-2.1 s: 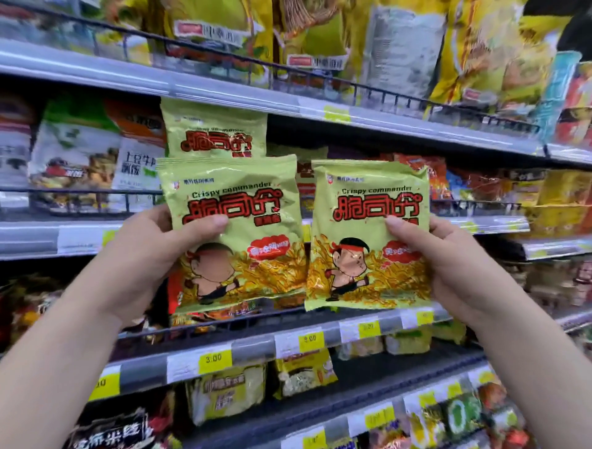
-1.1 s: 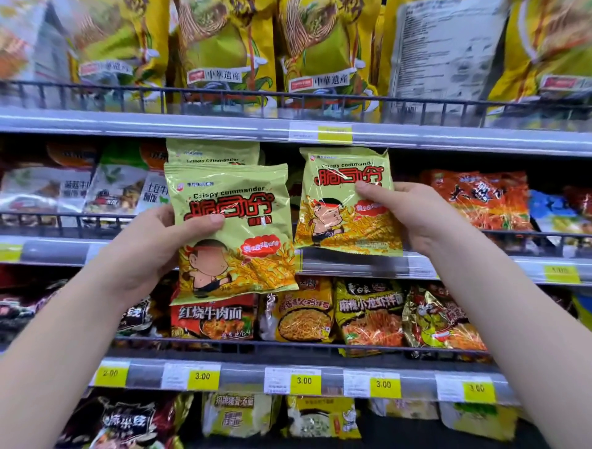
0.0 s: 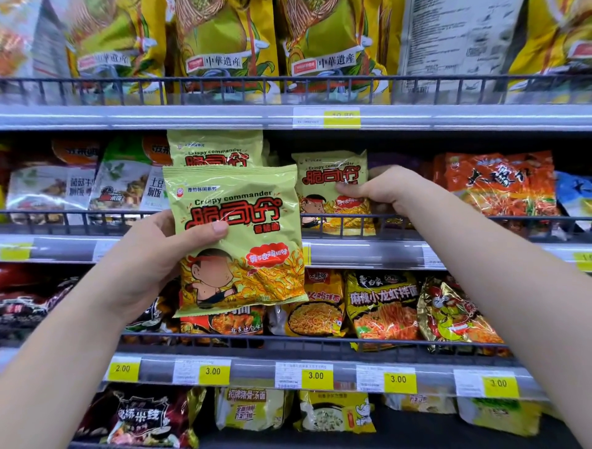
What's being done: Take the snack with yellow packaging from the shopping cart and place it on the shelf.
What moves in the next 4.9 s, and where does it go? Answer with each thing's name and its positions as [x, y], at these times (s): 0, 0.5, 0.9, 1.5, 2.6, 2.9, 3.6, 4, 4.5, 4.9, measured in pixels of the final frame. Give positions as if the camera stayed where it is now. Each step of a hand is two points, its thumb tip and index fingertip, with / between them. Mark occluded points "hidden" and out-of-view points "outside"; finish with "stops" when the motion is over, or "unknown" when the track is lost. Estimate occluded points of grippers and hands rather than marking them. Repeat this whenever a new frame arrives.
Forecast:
yellow Crispy Commander snack packet: [334, 193] [330, 193] [329, 192] hidden [326, 220] hidden hidden hidden hidden hidden
yellow Crispy Commander snack packet: [238, 238] [244, 240] [252, 237] [306, 199] [346, 175] [335, 184] [335, 186] [337, 188] [343, 170] hidden
left hand: [227, 232]/[226, 219] [236, 234]/[235, 223] [248, 226]/[243, 215] [297, 190]/[289, 184] [292, 187]/[285, 178] [312, 184]/[301, 175] [316, 197]/[293, 179] [315, 196]/[290, 179] [250, 215]/[233, 195] outside
right hand: [326, 183]/[353, 184] [334, 195]/[354, 192] [330, 191]/[357, 180] [369, 168]/[354, 177] [360, 168]/[369, 165] [351, 185]/[359, 176] [344, 199]/[354, 182] [346, 197]/[358, 185] [292, 205]/[294, 200] outside

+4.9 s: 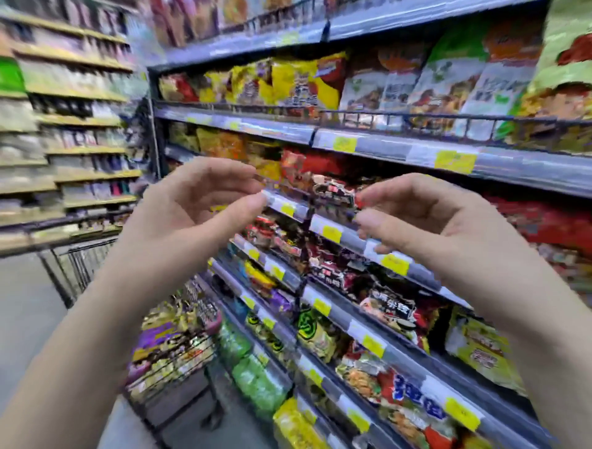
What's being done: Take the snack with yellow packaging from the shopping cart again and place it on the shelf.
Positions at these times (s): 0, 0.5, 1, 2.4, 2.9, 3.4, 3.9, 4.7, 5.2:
yellow Crispy Commander snack packet: hidden [121, 338] [121, 338] [121, 338] [118, 336] [121, 336] [119, 333] [120, 269] [99, 188]
yellow Crispy Commander snack packet: hidden [149, 324] [149, 324] [149, 324] [147, 322] [148, 326] [147, 327] [148, 268] [134, 195]
left hand: [264, 201]/[258, 177] outside [19, 241]/[21, 239] [110, 295]/[101, 311] [120, 333]/[111, 349] [113, 343]/[110, 347] [113, 339]/[111, 346] [120, 270]/[117, 273] [97, 190]/[98, 189]
right hand: [371, 227]/[362, 210] [68, 253]/[77, 245] [85, 242]/[90, 237] [135, 288]/[141, 286] [146, 315]/[158, 312] [143, 323]/[163, 311] [142, 323]/[160, 316] [143, 264]/[158, 263] [129, 196]/[144, 194]

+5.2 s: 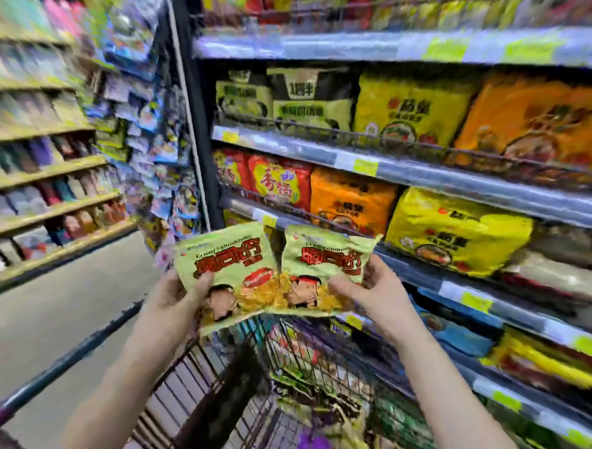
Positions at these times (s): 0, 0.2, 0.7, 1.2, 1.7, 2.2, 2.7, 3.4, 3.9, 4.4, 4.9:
yellow Crispy Commander snack packet: [229, 276] [227, 234] hidden hidden hidden hidden hidden hidden hidden hidden hidden
yellow Crispy Commander snack packet: [321, 272] [372, 252] hidden hidden hidden hidden hidden hidden hidden hidden hidden
left hand: [212, 277]/[216, 275] [206, 226]/[212, 226] unknown
right hand: [329, 284]/[338, 262] [384, 266]/[407, 235] unknown

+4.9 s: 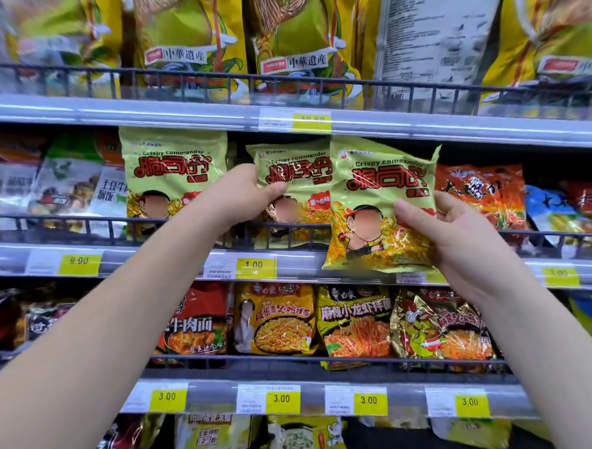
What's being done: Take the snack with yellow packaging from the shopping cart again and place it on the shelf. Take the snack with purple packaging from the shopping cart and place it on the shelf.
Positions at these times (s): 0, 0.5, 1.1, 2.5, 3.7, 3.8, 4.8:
yellow Crispy Commander snack packet: [294, 194] [268, 187] [264, 184] [264, 184] hidden hidden hidden
yellow Crispy Commander snack packet: [383, 206] [329, 195] [319, 179] [315, 186] [300, 187] [300, 187] hidden
left hand: [285, 180]/[257, 190] [280, 181]/[267, 180] [300, 196]/[270, 172] [293, 198]/[257, 176] [235, 202]/[218, 170] [205, 211]/[188, 178] unknown
right hand: [399, 211]/[412, 194] [332, 189]/[340, 197] [322, 160]/[350, 155] [335, 192]/[352, 182] [284, 200]/[293, 184] [253, 208]/[262, 190] unknown

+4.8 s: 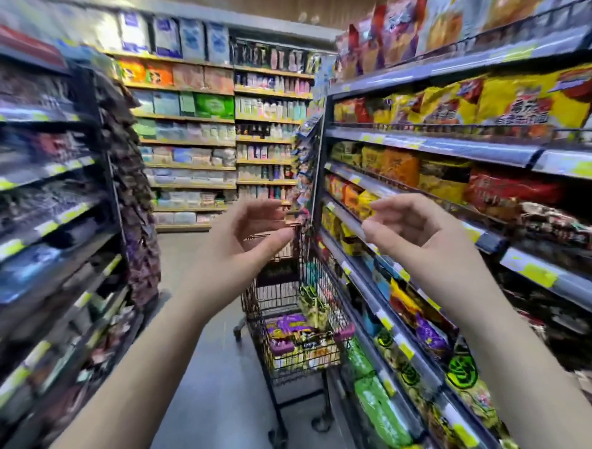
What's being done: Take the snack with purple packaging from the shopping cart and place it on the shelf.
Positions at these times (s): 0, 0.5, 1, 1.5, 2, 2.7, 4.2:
left hand: [288, 233]/[282, 207] [252, 229]/[252, 215] [271, 231]/[270, 224] [268, 234]/[267, 229] [278, 257]/[272, 258] [279, 309]/[266, 322] [272, 320]/[263, 320]
right hand: [366, 230]/[371, 213] [292, 229]/[297, 219] [298, 231]/[301, 223] [290, 230]/[294, 223] [296, 256]/[299, 252] [294, 294]/[299, 291] [290, 326]/[298, 319]

